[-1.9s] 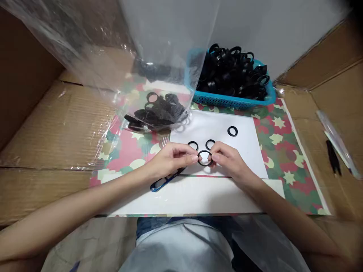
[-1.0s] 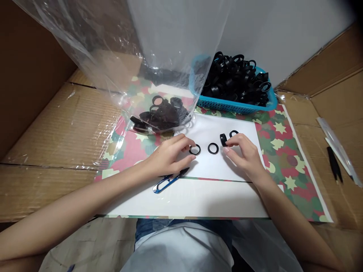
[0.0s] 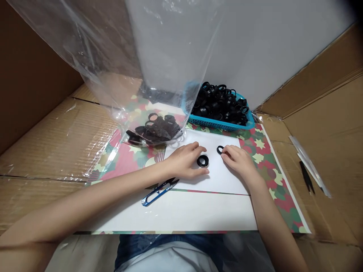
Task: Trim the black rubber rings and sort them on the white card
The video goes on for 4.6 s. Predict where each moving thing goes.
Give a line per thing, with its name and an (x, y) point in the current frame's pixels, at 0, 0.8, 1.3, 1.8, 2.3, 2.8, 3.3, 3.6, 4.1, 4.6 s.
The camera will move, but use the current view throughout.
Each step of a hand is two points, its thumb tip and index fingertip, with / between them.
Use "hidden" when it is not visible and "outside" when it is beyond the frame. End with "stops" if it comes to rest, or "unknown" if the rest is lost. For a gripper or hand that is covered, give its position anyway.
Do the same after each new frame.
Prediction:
black rubber ring: (221, 150) (214, 153) (213, 152) (216, 156) (215, 158) (215, 158) (212, 159) (210, 163) (211, 167) (220, 168)
left hand: (208, 171)/(207, 153) (211, 154)/(211, 157) (207, 155)/(210, 154) (211, 156)/(210, 156) (211, 168)/(215, 157) (208, 165)/(215, 157) (208, 166)/(211, 157) (210, 172)/(209, 160) (208, 166)/(209, 169) (217, 167)/(217, 165)
right hand: (223, 155)/(223, 157) (216, 156)/(215, 161) (216, 157)/(215, 158) (218, 162)/(218, 157) (218, 166)/(220, 163) (218, 166)/(220, 163) (222, 156)/(215, 163) (211, 163)/(214, 168) (212, 167)/(214, 172) (221, 167)/(219, 172)

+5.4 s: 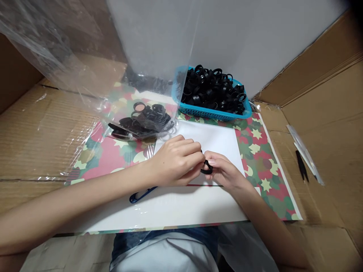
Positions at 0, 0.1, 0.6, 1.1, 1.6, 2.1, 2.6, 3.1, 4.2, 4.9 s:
black rubber ring: (206, 167) (206, 167) (207, 171) (209, 169) (209, 171) (207, 175) (206, 174) (211, 173) (210, 152) (196, 154)
left hand: (203, 163)/(200, 164) (203, 164)/(199, 164) (201, 167)/(203, 171) (202, 165)/(206, 170) (202, 166)/(205, 170) (200, 172)/(198, 177) (200, 170)/(204, 174) (198, 161)/(202, 164) outside/(184, 268) outside/(202, 268)
right hand: (206, 162)/(206, 168) (206, 162)/(206, 168) (207, 166)/(207, 172) (210, 166)/(210, 171) (210, 166)/(211, 172) (206, 169)/(204, 174) (207, 169)/(206, 175) (204, 171)/(204, 177) (212, 149)/(210, 155) (203, 150)/(202, 156)

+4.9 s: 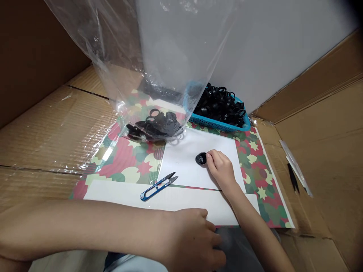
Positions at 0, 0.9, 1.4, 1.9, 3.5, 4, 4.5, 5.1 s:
black rubber ring: (201, 159) (202, 161) (170, 119) hidden hidden hidden hidden hidden
black rubber ring: (201, 159) (203, 161) (170, 118) hidden hidden hidden hidden hidden
black rubber ring: (201, 159) (202, 161) (170, 119) hidden hidden hidden hidden hidden
black rubber ring: (202, 158) (202, 161) (170, 118) hidden hidden hidden hidden hidden
left hand: outside/(208, 263) (204, 164)/(204, 156) (185, 135)/(174, 124) unknown
right hand: (209, 155)/(208, 160) (217, 150)/(216, 156) (206, 160)/(205, 163) unknown

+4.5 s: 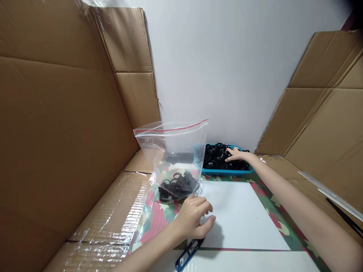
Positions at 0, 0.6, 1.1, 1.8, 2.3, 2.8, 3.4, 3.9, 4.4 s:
bunch of black rubber rings: hidden (231, 145) (229, 190) (236, 206) stops
black rubber ring: hidden hidden hidden (221, 217) (221, 217) (221, 217) (221, 217) (228, 217) (232, 213)
black rubber ring: hidden hidden (253, 156) (253, 156) (256, 154) (254, 169) (249, 201) (254, 201) (260, 199)
left hand: (213, 218)/(212, 216) (204, 218)/(205, 217) (206, 218)/(206, 218) (207, 215)/(206, 216) (203, 211)/(203, 211) (205, 212)/(205, 213) (222, 227)/(221, 214) (230, 233)/(229, 222) (241, 237)/(233, 222)
right hand: (226, 160)/(226, 152) (232, 148)/(233, 145) (234, 194)/(228, 190) (254, 168)/(250, 164) (256, 157)/(258, 159) unknown

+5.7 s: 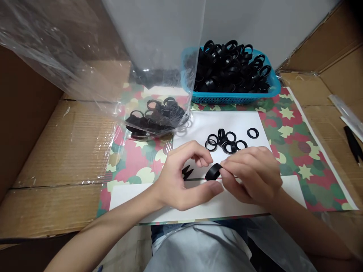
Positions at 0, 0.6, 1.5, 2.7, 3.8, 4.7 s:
blue thread snips: (184, 175) (184, 175) (182, 177) (249, 136) (203, 161) (206, 166)
black rubber ring: (214, 172) (214, 171) (232, 149) hidden (225, 149) (223, 156)
left hand: (221, 182)/(215, 167) (219, 173)/(216, 172) (195, 180)/(179, 172) (275, 101)/(266, 147) (208, 169)/(205, 162) (212, 174)/(208, 166)
right hand: (221, 170)/(222, 176) (229, 173)/(228, 175) (235, 139)/(226, 144) (233, 119)/(224, 121) (228, 155)/(225, 153) (230, 164)/(227, 162)

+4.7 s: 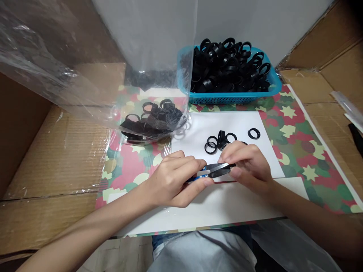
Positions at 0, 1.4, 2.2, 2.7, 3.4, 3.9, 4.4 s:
blue thread snips: (206, 172) (210, 179) (208, 178) (209, 175) (205, 175) stops
black rubber ring: (225, 169) (227, 177) (229, 175) stops
left hand: (213, 182)/(209, 172) (212, 186)/(209, 179) (210, 186)/(206, 177) (208, 182)/(207, 175) (208, 180)/(205, 181) (210, 181)/(206, 182) (209, 183)/(203, 184)
right hand: (232, 171)/(229, 170) (234, 180)/(233, 176) (239, 175)/(237, 174) (238, 173)/(237, 171) (235, 172)/(237, 172) (235, 175)/(234, 177) (237, 173)/(236, 175)

